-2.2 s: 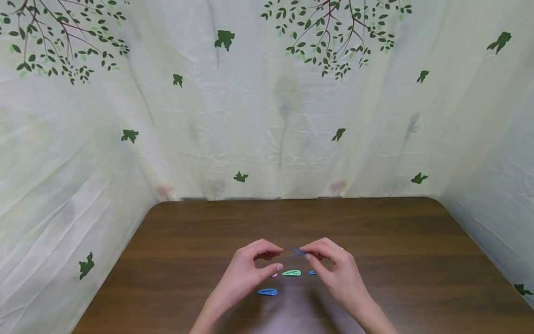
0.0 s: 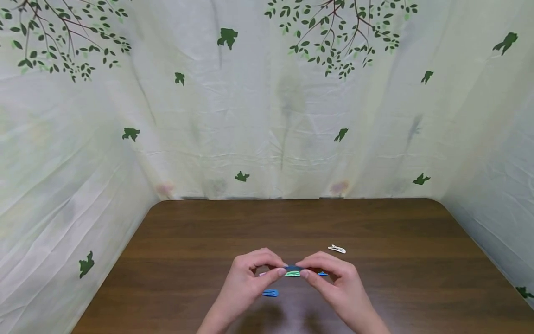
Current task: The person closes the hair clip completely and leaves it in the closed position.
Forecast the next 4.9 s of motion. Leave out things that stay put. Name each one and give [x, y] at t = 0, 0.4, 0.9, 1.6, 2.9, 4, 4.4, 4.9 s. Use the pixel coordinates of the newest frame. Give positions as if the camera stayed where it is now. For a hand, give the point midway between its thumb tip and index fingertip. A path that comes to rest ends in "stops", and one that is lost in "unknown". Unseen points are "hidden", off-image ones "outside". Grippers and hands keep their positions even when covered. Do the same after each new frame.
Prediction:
blue snap hair clip: [293, 268] [293, 272] [291, 271] [292, 268] [294, 277] [296, 283] stops
left hand: [278, 271] [277, 273] [278, 273] [279, 269] [279, 278] [280, 285] stops
right hand: [294, 271] [293, 272] [291, 271] [291, 266] [291, 280] [294, 286] stops

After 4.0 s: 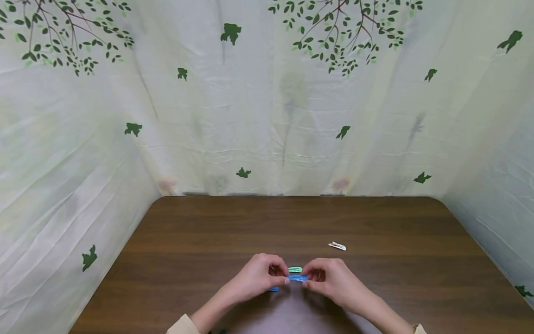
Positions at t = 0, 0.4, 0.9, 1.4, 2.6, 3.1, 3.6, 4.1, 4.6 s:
left hand: [281, 280] [280, 282] [280, 282] [281, 282] [282, 288] [284, 272] [287, 253] [294, 244] [305, 240]
right hand: [295, 281] [295, 283] [294, 283] [295, 284] [294, 284] [300, 278] [312, 267] [328, 250] [336, 245]

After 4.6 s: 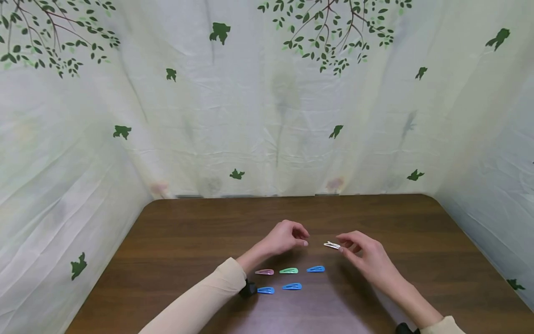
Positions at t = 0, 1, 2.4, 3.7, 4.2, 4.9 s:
white snap hair clip: [333, 245] [333, 246] [329, 245] [308, 241] [304, 250] [298, 264]
left hand: [300, 241] [309, 243] [300, 245] [280, 242] [277, 252] [277, 267]
right hand: [330, 245] [328, 244] [323, 245] [304, 241] [303, 251] [299, 264]

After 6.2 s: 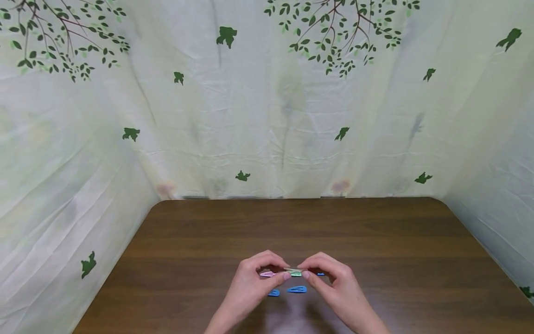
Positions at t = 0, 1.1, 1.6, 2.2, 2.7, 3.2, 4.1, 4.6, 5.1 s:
white snap hair clip: [294, 270] [294, 272] [293, 270] [294, 268] [297, 271] [303, 275] [320, 279] stops
left hand: [283, 271] [282, 275] [281, 272] [280, 271] [283, 274] [289, 277] [304, 280] stops
right hand: [294, 271] [292, 273] [291, 272] [293, 270] [294, 274] [300, 280] [318, 281] stops

